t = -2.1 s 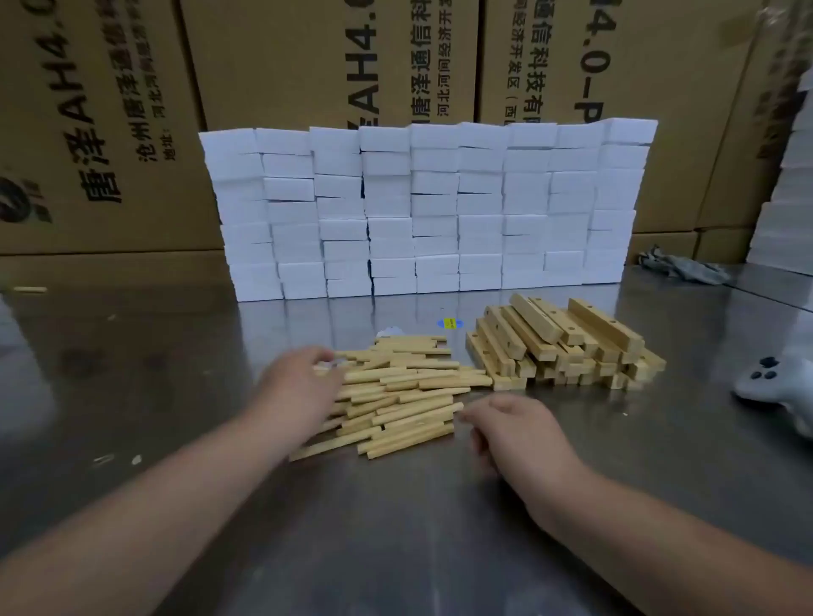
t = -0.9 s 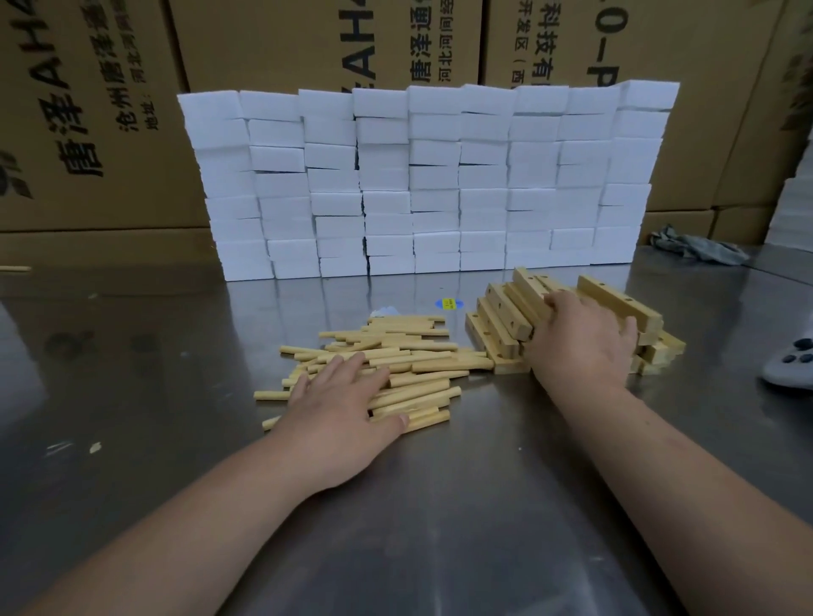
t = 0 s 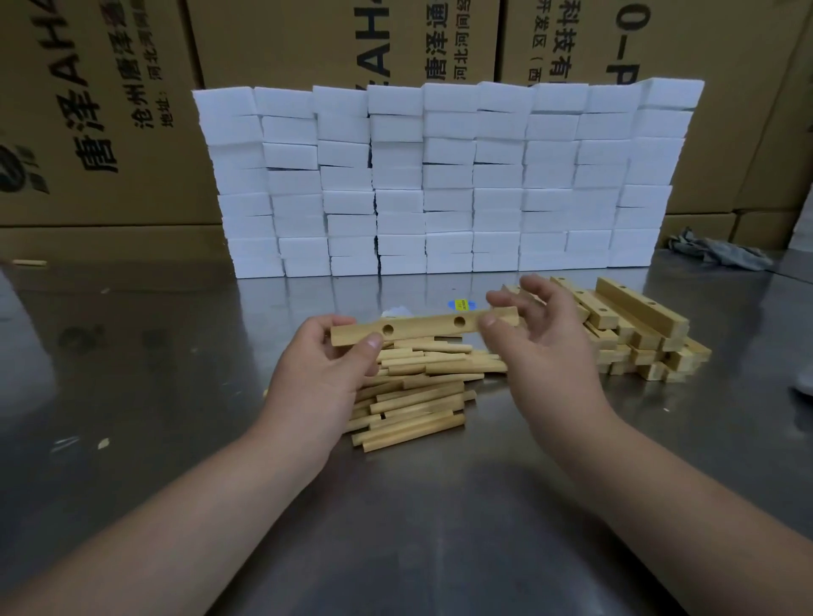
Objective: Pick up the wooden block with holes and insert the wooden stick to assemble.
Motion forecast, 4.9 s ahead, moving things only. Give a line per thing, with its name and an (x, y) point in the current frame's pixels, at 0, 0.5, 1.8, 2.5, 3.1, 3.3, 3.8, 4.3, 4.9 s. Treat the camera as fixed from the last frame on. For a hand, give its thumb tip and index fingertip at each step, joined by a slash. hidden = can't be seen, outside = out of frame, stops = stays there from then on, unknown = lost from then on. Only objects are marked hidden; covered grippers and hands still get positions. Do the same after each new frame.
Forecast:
wooden block with holes: (426, 326) (435, 339) (491, 340) (493, 342) (495, 334) (496, 333) (493, 329) (495, 327) (497, 322)
wooden stick: hidden hidden (405, 387) (419, 343) (441, 369) (441, 369) (440, 371) (439, 375) (439, 379)
left hand: (376, 331)/(362, 320) (388, 344)/(402, 316) (400, 380)/(398, 385) (396, 344)/(399, 335) (415, 361)/(423, 355) (416, 361)/(423, 355) (418, 358)/(425, 358) (414, 358)/(416, 375) (415, 374)/(428, 374)
right hand: (479, 311)/(513, 276) (471, 314)/(467, 315) (481, 326)/(466, 336) (500, 325)/(473, 345) (503, 315)/(477, 331) (503, 313)/(478, 324) (497, 308)/(474, 319) (499, 308)/(480, 325) (501, 305)/(468, 316)

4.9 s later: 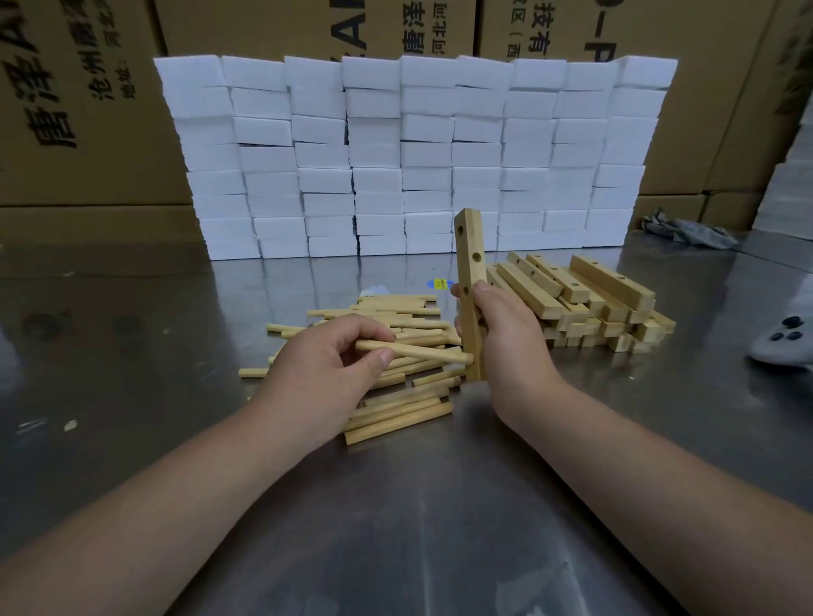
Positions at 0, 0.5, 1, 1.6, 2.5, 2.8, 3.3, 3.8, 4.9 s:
wooden block with holes: (471, 295) (465, 288) (465, 284) (461, 292) (452, 287) (482, 284) (471, 289) (457, 289) (449, 294)
wooden stick: (414, 352) (412, 354) (412, 355) (375, 316) (390, 342) (397, 336) (409, 368) (404, 373) (403, 377)
left hand: (391, 348)/(403, 347) (403, 354)/(413, 360) (407, 351)/(421, 350) (373, 315)/(373, 304) (393, 338)/(423, 302) (397, 333)/(400, 341) (421, 368)/(434, 370) (429, 375)/(443, 378) (431, 385)/(431, 374)
right hand: (475, 279)/(443, 290) (473, 276)/(444, 308) (475, 275)/(443, 295) (468, 273)/(428, 285) (407, 317)/(410, 321) (448, 273)/(438, 303) (468, 268)/(427, 296) (451, 272)/(414, 304) (449, 273)/(423, 317)

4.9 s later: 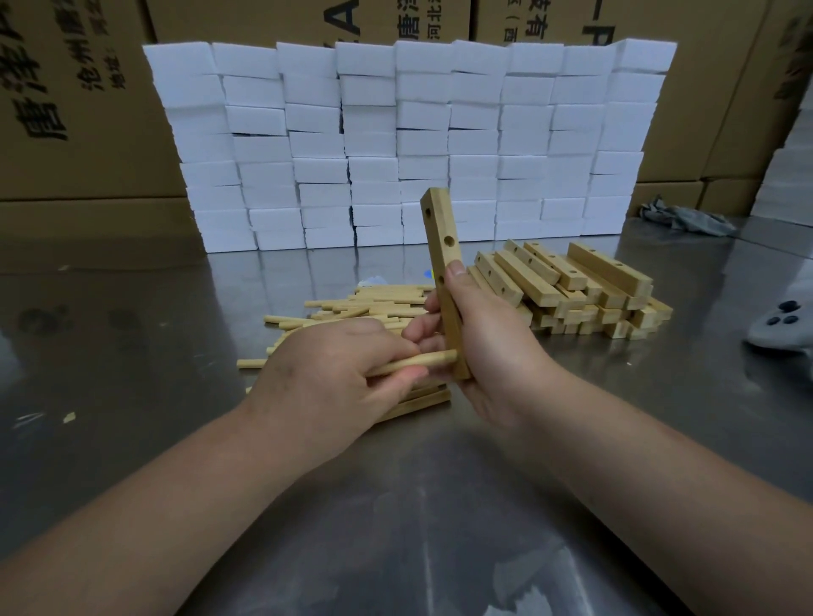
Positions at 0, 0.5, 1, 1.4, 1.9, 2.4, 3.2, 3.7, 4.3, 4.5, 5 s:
wooden block with holes: (446, 282) (463, 276) (419, 319) (421, 327) (423, 332) (414, 332) (429, 342) (441, 335) (438, 346) stops
wooden stick: (400, 365) (401, 337) (332, 278) (337, 292) (337, 297) (333, 298) (340, 302) (344, 281) (333, 287) (331, 282) (337, 278)
left hand: (428, 372)/(428, 361) (407, 326)/(403, 364) (328, 272)/(346, 257) (350, 286)/(355, 263) (338, 285)/(348, 287) (345, 288)/(349, 273) (357, 284)/(331, 245) (327, 274)/(344, 278) (302, 250)/(319, 304) (296, 243)/(318, 278) (302, 255)/(323, 280)
right hand: (445, 261)/(420, 304) (466, 251)/(438, 299) (413, 297)/(380, 302) (410, 299)/(381, 268) (409, 304)/(385, 264) (396, 302)/(376, 265) (402, 299)/(382, 256) (416, 287)/(401, 264) (409, 298)/(393, 263) (408, 297)/(387, 266) (412, 291)/(398, 267)

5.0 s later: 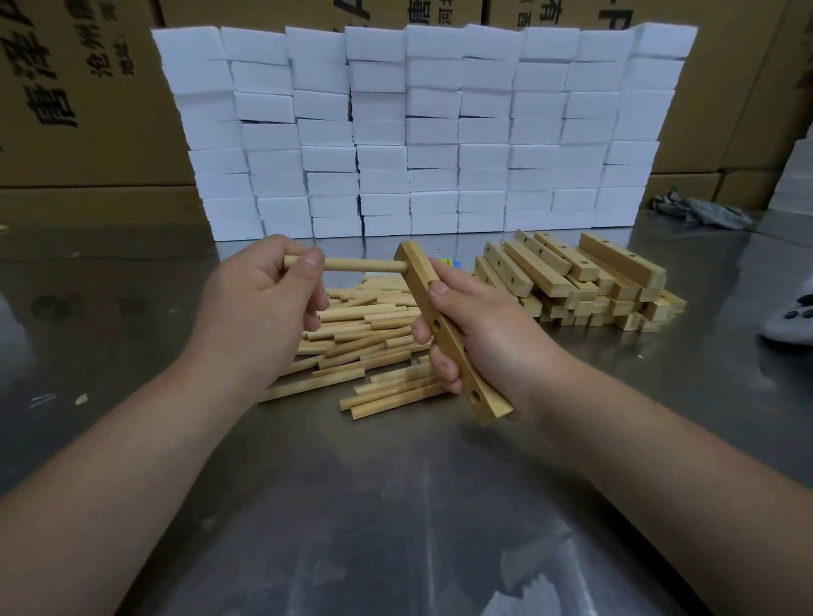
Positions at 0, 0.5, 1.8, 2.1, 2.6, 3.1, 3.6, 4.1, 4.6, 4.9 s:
wooden block with holes: (450, 330) (444, 335) (451, 332) (451, 336) (452, 331) (456, 332) (507, 307) (483, 302) (498, 296) (467, 317)
wooden stick: (346, 264) (340, 263) (351, 278) (352, 283) (354, 279) (358, 269) (483, 216) (507, 222) (514, 198) (392, 248)
wooden stick: (403, 399) (403, 399) (403, 399) (403, 399) (403, 399) (403, 399) (403, 399) (407, 392) (371, 301) (390, 314)
left hand: (311, 241)/(332, 266) (300, 239)/(321, 269) (336, 258)/(355, 269) (339, 265)/(348, 296) (348, 273)/(364, 266) (331, 265)/(352, 280) (394, 320)/(395, 325) (403, 385)/(406, 365) (363, 300)/(364, 312) (386, 302)/(399, 308)
right hand: (422, 278)/(408, 254) (417, 282)/(411, 252) (422, 281)/(408, 253) (422, 286)/(407, 245) (420, 281)/(396, 253) (430, 281)/(403, 261) (506, 267)/(478, 274) (499, 276)/(486, 280) (511, 262)/(488, 264) (453, 266)/(435, 286)

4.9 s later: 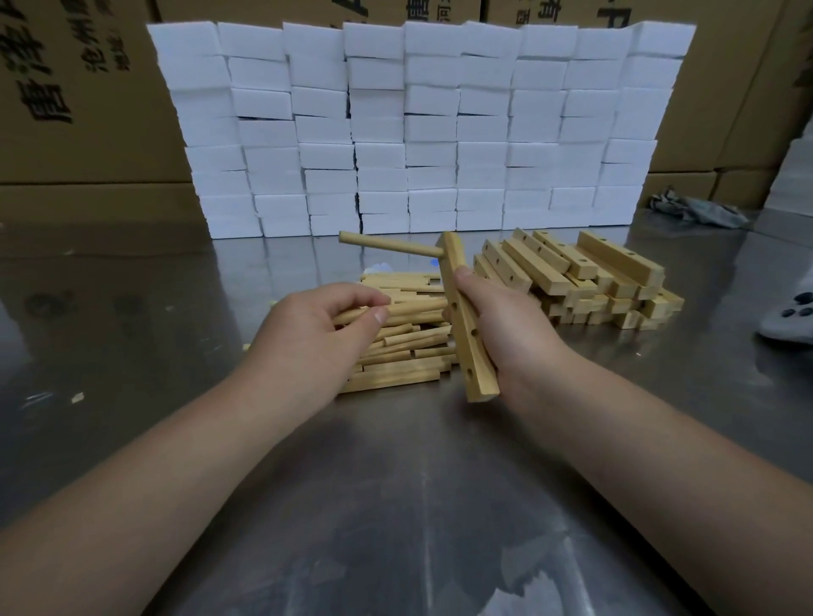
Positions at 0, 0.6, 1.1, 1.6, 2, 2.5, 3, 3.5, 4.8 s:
wooden block with holes: (466, 315) (460, 316) (467, 305) (462, 309) (463, 322) (472, 304) (473, 307) (468, 309) (493, 300)
wooden stick: (391, 245) (376, 246) (384, 237) (373, 249) (377, 252) (395, 233) (395, 239) (388, 241) (463, 225)
wooden stick: (390, 311) (389, 309) (399, 311) (398, 318) (398, 319) (402, 302) (407, 310) (402, 311) (444, 269)
left hand: (385, 300)/(399, 305) (388, 299)/(389, 298) (389, 307)/(404, 322) (390, 306)/(402, 327) (399, 316)/(412, 300) (369, 285)/(389, 317) (380, 312)/(403, 306) (378, 301)/(384, 336) (407, 366)/(403, 369)
right hand: (452, 264)/(435, 283) (447, 263)/(427, 280) (455, 254)/(429, 274) (451, 256)/(427, 290) (448, 266)/(428, 301) (466, 251)/(444, 286) (467, 255)/(450, 303) (464, 255)/(445, 301) (494, 281)/(479, 288)

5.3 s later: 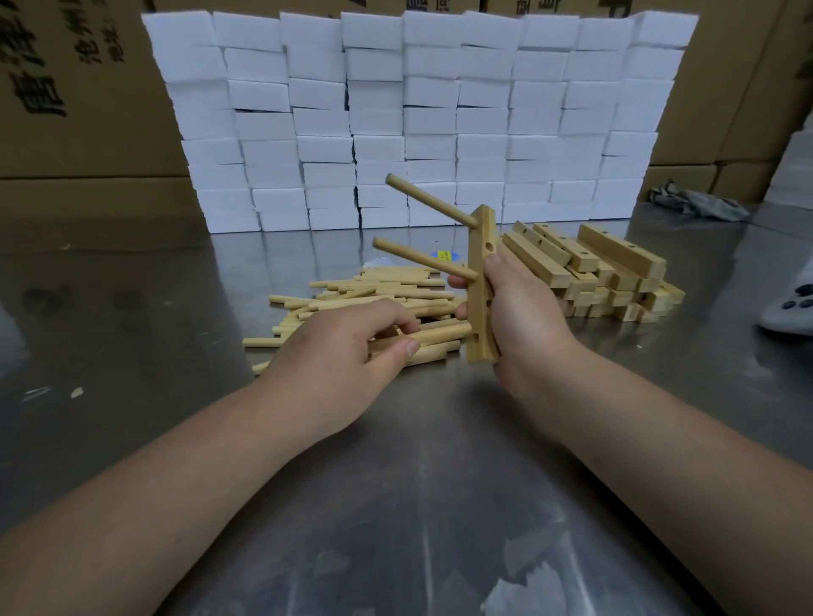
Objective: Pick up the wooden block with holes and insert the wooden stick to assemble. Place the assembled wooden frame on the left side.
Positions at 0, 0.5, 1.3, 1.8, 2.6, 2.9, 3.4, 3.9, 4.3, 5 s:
wooden block with holes: (481, 283) (477, 279) (470, 270) (476, 273) (496, 276) (483, 276) (455, 282) (433, 280) (431, 282) (259, 276)
wooden stick: (431, 201) (413, 205) (393, 199) (406, 199) (458, 182) (476, 171) (443, 176) (490, 191) (489, 197) (293, 231)
wooden stick: (424, 259) (414, 270) (400, 273) (409, 265) (443, 238) (449, 227) (416, 242) (421, 212) (417, 216) (253, 235)
wooden stick: (417, 339) (420, 346) (415, 350) (417, 339) (434, 304) (429, 295) (397, 317) (352, 240) (345, 239) (206, 240)
left hand: (420, 339)/(428, 342) (428, 341)/(439, 338) (436, 350)/(449, 349) (437, 319)/(444, 294) (386, 264)/(372, 237) (463, 345)/(456, 335) (452, 342)/(446, 350) (390, 288)/(376, 278) (372, 287)/(359, 274) (229, 273)/(208, 273)
right hand: (491, 254)/(458, 258) (481, 245)/(460, 226) (471, 239)/(462, 202) (474, 241)/(460, 218) (504, 248)/(469, 258) (499, 257)/(445, 266) (466, 263)/(429, 263) (429, 265)/(429, 278) (425, 264)/(419, 282) (432, 275)/(415, 303)

